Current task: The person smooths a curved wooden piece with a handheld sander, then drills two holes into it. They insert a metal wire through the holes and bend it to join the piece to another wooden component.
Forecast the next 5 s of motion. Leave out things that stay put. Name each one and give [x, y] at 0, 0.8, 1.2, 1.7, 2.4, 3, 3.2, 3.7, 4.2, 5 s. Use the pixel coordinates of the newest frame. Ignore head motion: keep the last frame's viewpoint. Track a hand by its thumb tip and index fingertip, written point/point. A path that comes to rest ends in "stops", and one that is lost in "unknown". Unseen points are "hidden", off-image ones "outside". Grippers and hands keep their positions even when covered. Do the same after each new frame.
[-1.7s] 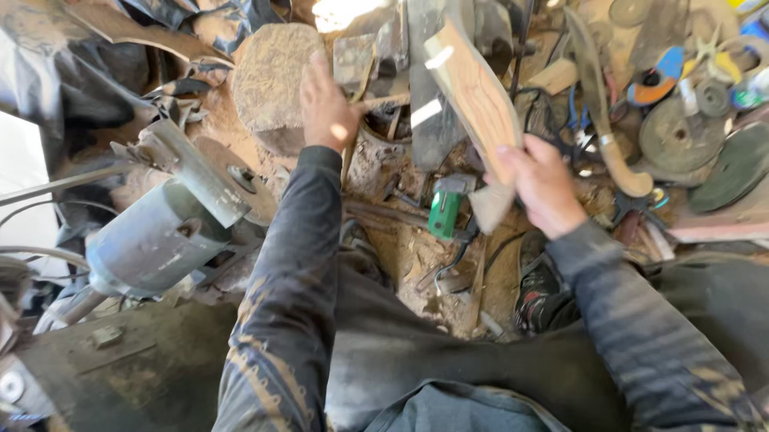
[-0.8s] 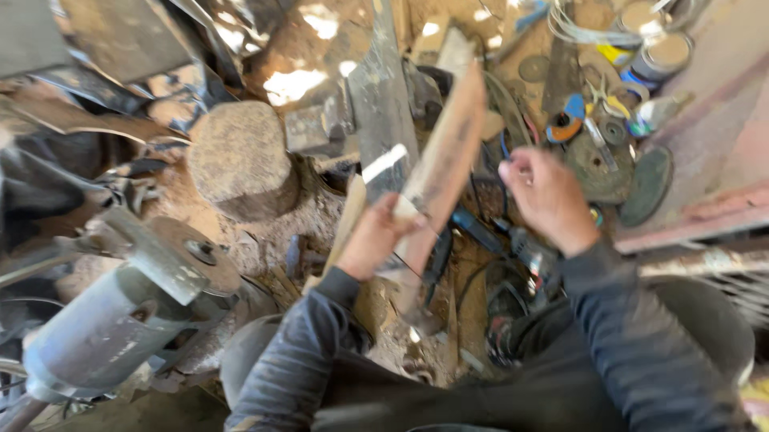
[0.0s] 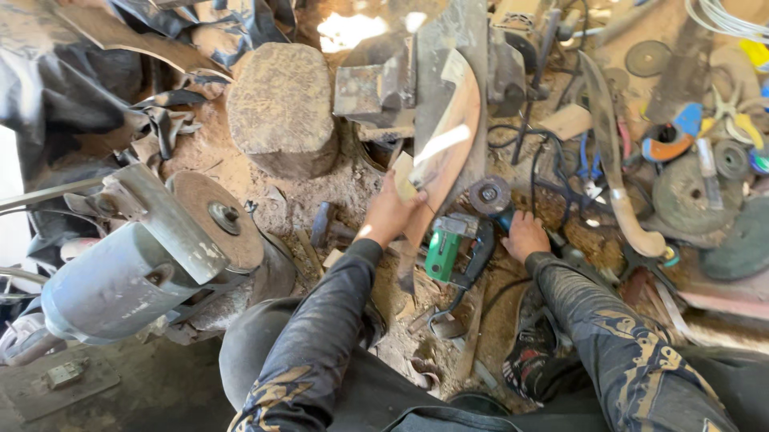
curved reddish wooden piece: [442, 158] [437, 166] [437, 166] [437, 166] [440, 159] [441, 203] [441, 202] [441, 198] [438, 202] [423, 215]
blue angle grinder with sanding disc: [505, 216] [614, 185] [602, 285] [576, 254] [560, 206] [469, 245] [459, 256] [453, 260] [463, 235] [461, 221]
left hand: [425, 193]/[388, 167] [555, 254]/[504, 194] [591, 318]/[593, 315] [550, 276]/[589, 320] [408, 222]/[420, 233] [399, 273]/[409, 281] [399, 272]/[407, 280] [396, 272]/[394, 277] [388, 273]/[388, 283] [373, 275]/[368, 286]
right hand: [495, 236]/[513, 210] [616, 181]/[628, 139] [719, 253]/[601, 206] [637, 195]/[565, 193] [534, 197]/[578, 132] [475, 266]/[490, 210] [472, 283]/[484, 228] [468, 291]/[480, 235] [472, 266]/[488, 218] [473, 251]/[489, 197]

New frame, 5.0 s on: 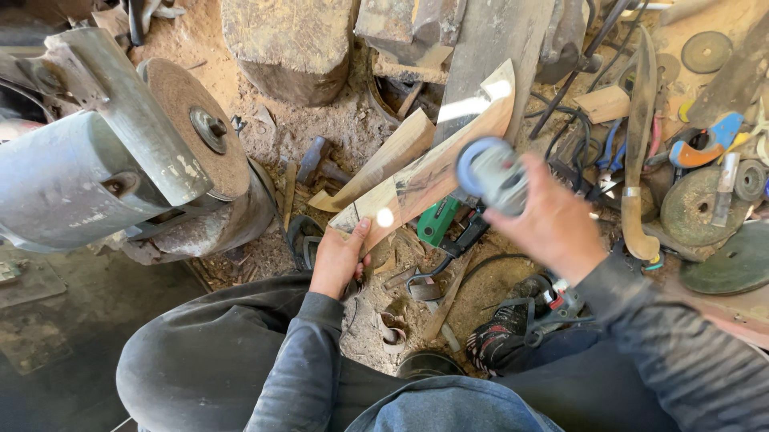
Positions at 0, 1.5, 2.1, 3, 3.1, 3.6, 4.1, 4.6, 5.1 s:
curved reddish wooden piece: [439, 166] [427, 164] [427, 165] [402, 181] [401, 180] [396, 190] [397, 189] [401, 178] [398, 180]
blue angle grinder with sanding disc: [505, 185] [450, 213] [448, 217] [551, 121] [552, 115] [480, 178] [469, 183] [535, 128] [530, 135]
left hand: [367, 220]/[359, 229] [358, 215]/[323, 228] [354, 215]/[332, 240] [320, 205]/[278, 207] [322, 200]/[276, 202] [328, 210]/[281, 217] [327, 212]/[282, 221] [320, 201]/[280, 208] [321, 200]/[284, 208]
right hand: [486, 216]/[519, 160] [440, 249]/[466, 184] [439, 252]/[463, 186] [523, 148]/[575, 94] [524, 144]/[579, 88] [455, 208]/[493, 146] [448, 215]/[482, 150] [509, 157]/[559, 100] [504, 163]/[551, 111]

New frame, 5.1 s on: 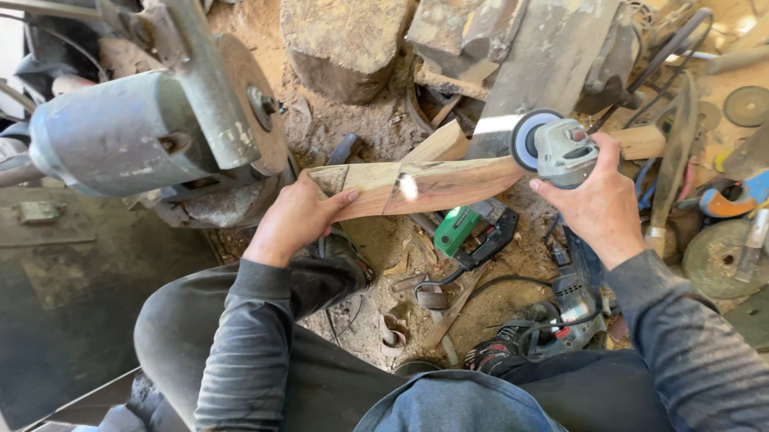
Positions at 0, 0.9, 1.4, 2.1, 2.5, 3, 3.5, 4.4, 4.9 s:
curved reddish wooden piece: [430, 185] [433, 186] [434, 186] [490, 140] [511, 127] [508, 133] [508, 133] [505, 127] [629, 123]
curved pale yellow wooden piece: [435, 146] [435, 146] [435, 146] [435, 146] [435, 146] [435, 146] [427, 165] [426, 74] [502, 181]
blue angle grinder with sanding disc: [567, 161] [543, 176] [573, 152] [632, 258] [560, 229] [536, 207] [541, 208] [543, 225] [543, 225]
left hand: [354, 192]/[316, 195] [356, 193]/[316, 187] [356, 194]/[319, 193] [426, 189]/[437, 198] [436, 206]/[456, 224] [398, 213]/[399, 222] [402, 167]/[410, 166] [401, 69]/[394, 42] [435, 93]/[454, 89]
right hand: [536, 184]/[592, 140] [514, 200]/[565, 153] [538, 174]/[596, 134] [673, 206]/[621, 220] [595, 190]/[524, 214] [562, 175]/[508, 201] [519, 214]/[540, 226] [487, 192]/[471, 189] [632, 269]/[575, 236]

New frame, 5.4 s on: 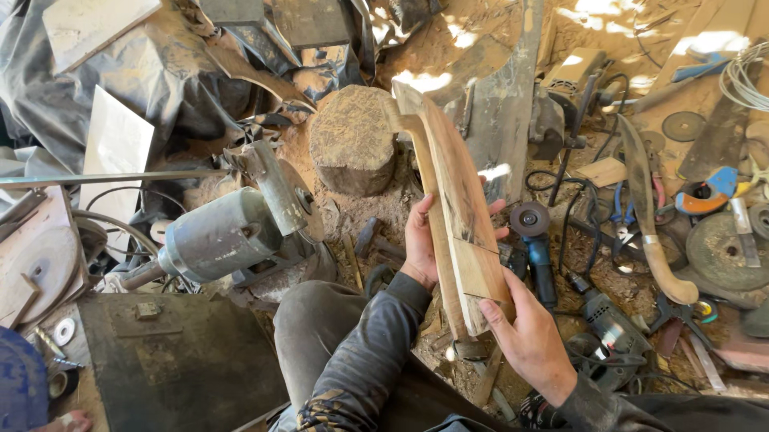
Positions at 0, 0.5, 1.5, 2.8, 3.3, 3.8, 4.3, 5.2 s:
curved reddish wooden piece: [459, 198] [451, 204] [456, 200] [581, 121] [657, 169] [520, 166] [443, 212] [450, 209]
curved pale yellow wooden piece: [435, 222] [429, 238] [421, 234] [463, 208] [424, 233] [445, 232] [424, 252] [456, 237]
left hand: [429, 194]/[479, 180] [437, 191]/[475, 184] [424, 183]/[469, 182] [460, 201]/[475, 197] [396, 184]/[455, 175] [434, 193]/[428, 177] [433, 187]/[452, 179] [468, 214]/[478, 194]
right hand: [485, 302]/[500, 267] [477, 310]/[503, 268] [488, 319]/[504, 267] [537, 277]/[584, 232] [599, 227]/[642, 229] [529, 280]/[549, 239] [477, 326]/[495, 275] [490, 300]/[499, 315]

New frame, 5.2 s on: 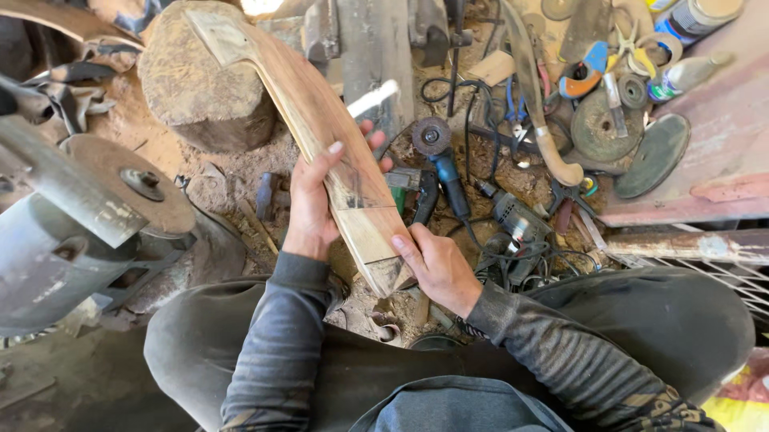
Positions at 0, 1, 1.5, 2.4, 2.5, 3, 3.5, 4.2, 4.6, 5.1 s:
curved reddish wooden piece: [330, 146] [328, 148] [385, 97] [417, 200] [392, 191] [392, 210] [391, 203] [413, 196] [444, 203] [443, 215]
curved pale yellow wooden piece: [327, 192] [333, 172] [297, 147] [315, 209] stops
dark grey electric drill: [520, 221] [520, 221] [520, 221] [520, 221] [520, 221] [520, 221] [509, 217] [544, 182] [584, 137] [448, 133]
left hand: [346, 152]/[355, 122] [322, 130]/[342, 140] [303, 137]/[301, 137] [431, 189]/[430, 169] [387, 156]/[392, 143] [364, 152]/[369, 148] [366, 157]/[363, 149] [394, 152]/[407, 148] [408, 150]/[426, 148] [412, 156]/[432, 156]
right hand: [397, 240]/[411, 250] [404, 248]/[408, 207] [486, 165]/[434, 176] [540, 117]/[495, 171] [526, 164]/[526, 193] [506, 247]/[536, 253] [501, 226]/[511, 239] [564, 199]/[568, 186] [621, 217]/[611, 181] [535, 185]/[527, 126]

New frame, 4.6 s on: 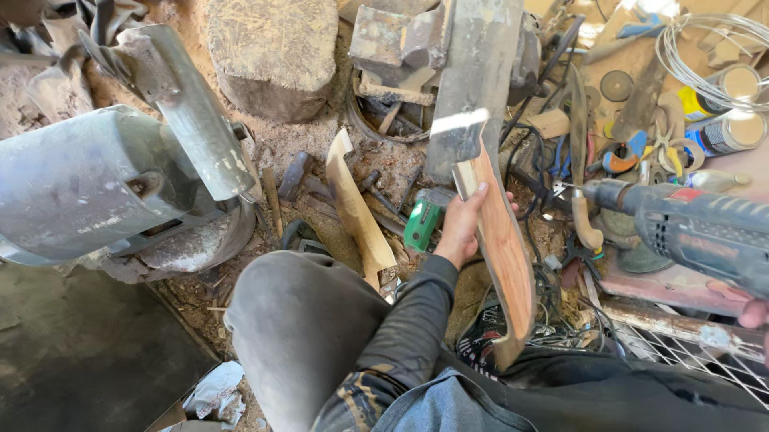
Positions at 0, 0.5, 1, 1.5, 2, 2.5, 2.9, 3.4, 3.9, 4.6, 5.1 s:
curved reddish wooden piece: [502, 240] [495, 250] [511, 257] [510, 256] [512, 258] [512, 258] [510, 257] [514, 258] [515, 259] [517, 261] [508, 256]
dark grey electric drill: [703, 230] [592, 193] [582, 197] [584, 196] [583, 195] [586, 195] [581, 192] [568, 180] [563, 177] [559, 180] [574, 183]
left hand: [485, 181]/[498, 184] [482, 187]/[497, 193] [489, 198]/[499, 198] stops
right hand: [689, 301]/[680, 267] [633, 255]/[633, 201] [621, 251]/[623, 203] [624, 248]/[629, 195] [620, 248]/[627, 194] [623, 249]/[631, 195] [619, 243]/[627, 186] [608, 225]/[612, 169] [600, 225]/[604, 167] [593, 225]/[597, 169] [610, 236]/[615, 181]

